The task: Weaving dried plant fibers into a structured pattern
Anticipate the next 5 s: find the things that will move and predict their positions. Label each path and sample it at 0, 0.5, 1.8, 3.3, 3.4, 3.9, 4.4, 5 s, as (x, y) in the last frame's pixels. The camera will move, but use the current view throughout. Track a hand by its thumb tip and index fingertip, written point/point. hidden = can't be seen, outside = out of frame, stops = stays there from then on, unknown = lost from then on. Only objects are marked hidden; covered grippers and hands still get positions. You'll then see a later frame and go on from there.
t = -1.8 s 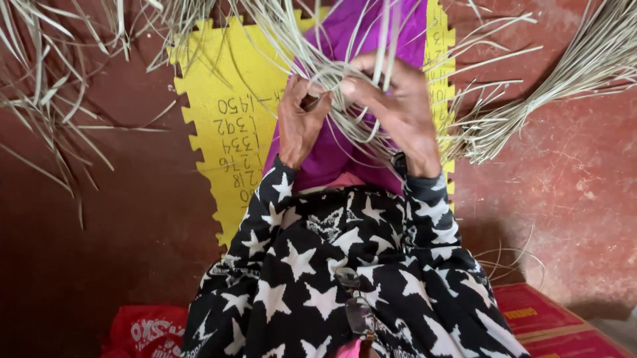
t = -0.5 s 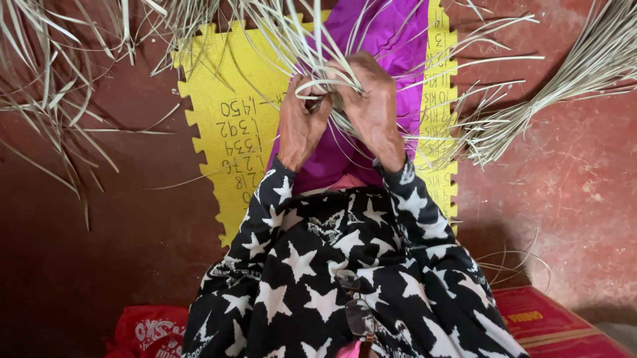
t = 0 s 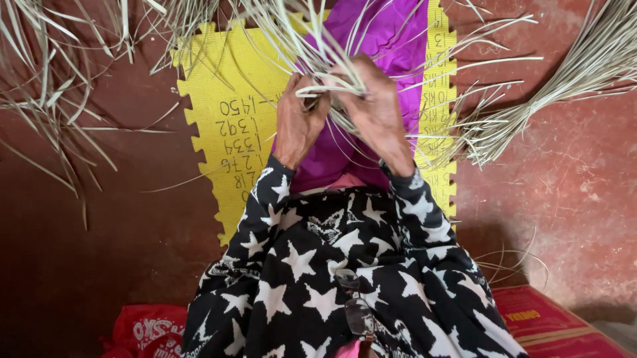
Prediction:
small woven piece with long pale fiber strands: (331, 94) (338, 96) (337, 99) (343, 100) (344, 98) (345, 101) (345, 102) (343, 96)
left hand: (326, 95)/(325, 91) (330, 97)/(320, 99) (339, 95)/(336, 91) (332, 90)/(332, 92) (330, 91)/(331, 93) (343, 93)/(341, 99) (345, 94)/(343, 101) (344, 94)/(338, 89)
right hand: (329, 86)/(331, 77) (348, 102)/(345, 99) (336, 91)/(333, 83) (353, 108)/(349, 105) (357, 108)/(352, 107) (338, 122)/(343, 118) (342, 120)/(340, 115) (347, 91)/(348, 76)

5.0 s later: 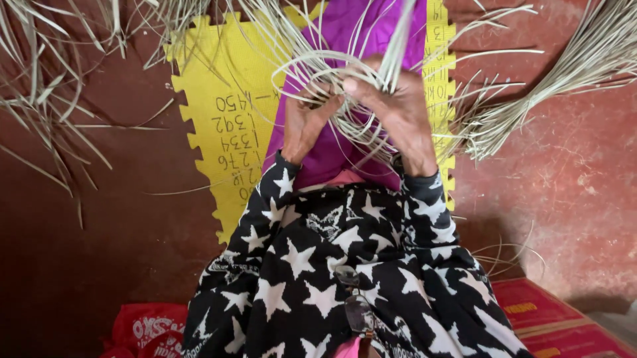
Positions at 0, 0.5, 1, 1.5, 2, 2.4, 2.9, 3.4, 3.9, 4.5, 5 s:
left hand: (341, 93)/(336, 88) (340, 98)/(338, 89) (328, 99)/(329, 95) (332, 90)/(331, 98) (331, 91)/(329, 94) (334, 104)/(332, 101) (344, 104)/(345, 99) (339, 99)/(330, 92) (339, 102)/(334, 80) (325, 99)/(326, 105) (334, 114)/(329, 112)
right hand: (345, 90)/(346, 75) (338, 95)/(331, 89) (339, 121)/(335, 123) (369, 117)/(357, 134) (342, 118)/(344, 118) (340, 126)/(337, 124) (345, 100)/(345, 108) (341, 91)/(341, 86) (324, 95)/(331, 94) (347, 108)/(341, 112) (353, 131)/(354, 134)

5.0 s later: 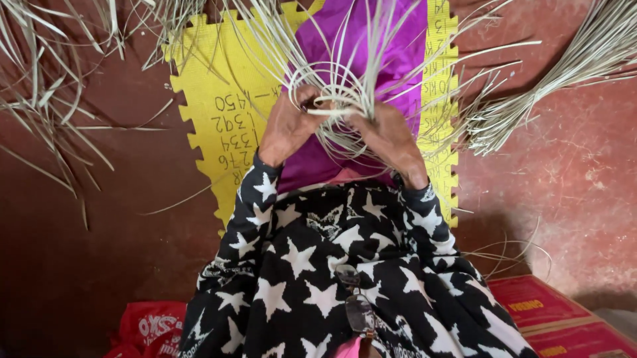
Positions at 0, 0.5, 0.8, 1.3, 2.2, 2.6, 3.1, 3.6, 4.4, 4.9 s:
left hand: (333, 111)/(328, 110) (337, 107)/(337, 107) (340, 106)/(338, 106) (335, 102)/(332, 100) (335, 90)/(326, 83) (324, 89)/(321, 93) (330, 90)/(324, 92) (330, 89)/(327, 90) (331, 93)/(326, 78) (291, 43)/(298, 38)
right hand: (352, 128)/(353, 131) (335, 115)/(334, 115) (336, 115)/(333, 115) (340, 99)/(338, 83) (331, 84)/(329, 72) (353, 89)/(345, 90) (396, 119)/(433, 99) (316, 135)/(330, 99) (339, 125)/(338, 101) (338, 122)/(337, 99)

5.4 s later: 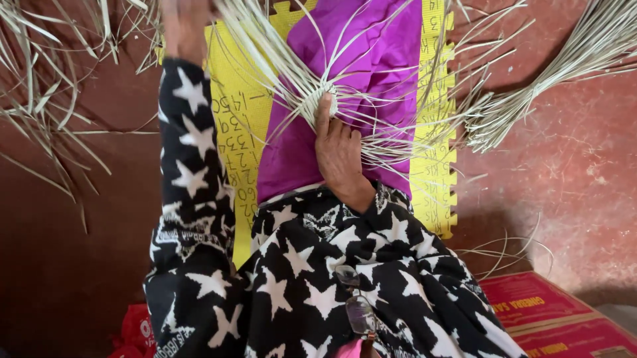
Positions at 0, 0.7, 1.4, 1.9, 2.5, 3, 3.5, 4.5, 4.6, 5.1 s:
small woven piece with long pale fiber strands: (320, 100) (318, 100) (319, 100) (328, 94) (329, 93) (321, 91) (319, 93) (313, 89) (313, 88) (316, 93)
right hand: (335, 125)/(327, 97) (332, 128)/(325, 97) (334, 127)/(325, 96) (340, 120)/(336, 85) (344, 95)/(335, 74) (329, 79)/(324, 75) (319, 77)/(315, 65) (283, 87)/(307, 57) (278, 85)/(290, 72) (267, 2)/(293, 16)

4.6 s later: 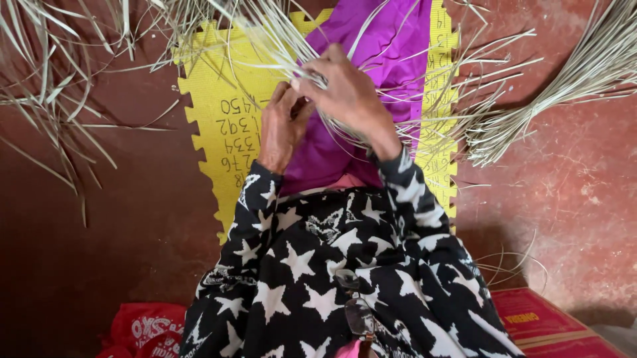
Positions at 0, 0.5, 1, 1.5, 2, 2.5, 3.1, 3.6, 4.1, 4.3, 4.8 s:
small woven piece with long pale fiber strands: (326, 92) (333, 95) (333, 98) (338, 89) (340, 76) (327, 74) (328, 92) (335, 99) (333, 106) (328, 102) (330, 101)
left hand: (315, 101)/(308, 92) (320, 103)/(312, 104) (314, 97)/(314, 102) (328, 95)/(329, 90) (315, 83)/(318, 82) (315, 93)/(314, 92) (314, 103)/(315, 97) (318, 108)/(320, 107) (320, 108)/(318, 110) (320, 106)/(317, 108) (314, 106)/(316, 107)
right hand: (294, 86)/(305, 75) (300, 3)/(321, 19) (351, 107)/(355, 116) (329, 104)/(336, 101) (355, 93)/(351, 79) (318, 74)/(318, 76) (317, 106)/(315, 94) (329, 137)/(326, 121) (336, 145)/(342, 135) (334, 138)/(335, 124) (325, 123)/(321, 120)

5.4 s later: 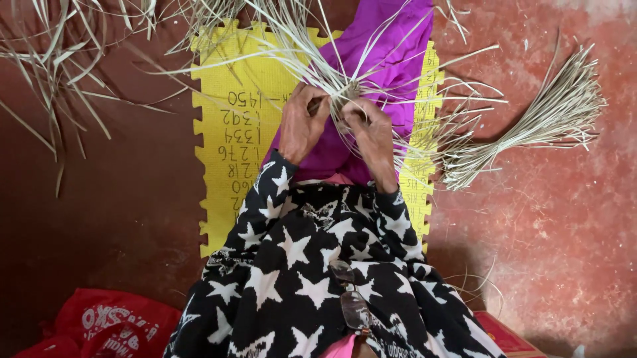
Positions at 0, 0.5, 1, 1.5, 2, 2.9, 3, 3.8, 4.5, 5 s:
left hand: (329, 100)/(327, 99) (331, 99)/(333, 96) (336, 108)/(330, 109) (335, 100)/(338, 96) (329, 99)/(328, 103) (337, 103)/(338, 104) (339, 102)/(341, 103) (339, 105)/(335, 101) (331, 102)/(330, 98) (337, 98)/(337, 95)
right hand: (344, 111)/(341, 105) (343, 115)/(342, 112) (338, 96)/(334, 92) (332, 98)/(327, 87) (342, 111)/(340, 103) (344, 120)/(344, 114) (343, 119)/(343, 114) (345, 95)/(343, 88) (357, 117)/(350, 113) (363, 112)/(359, 117)

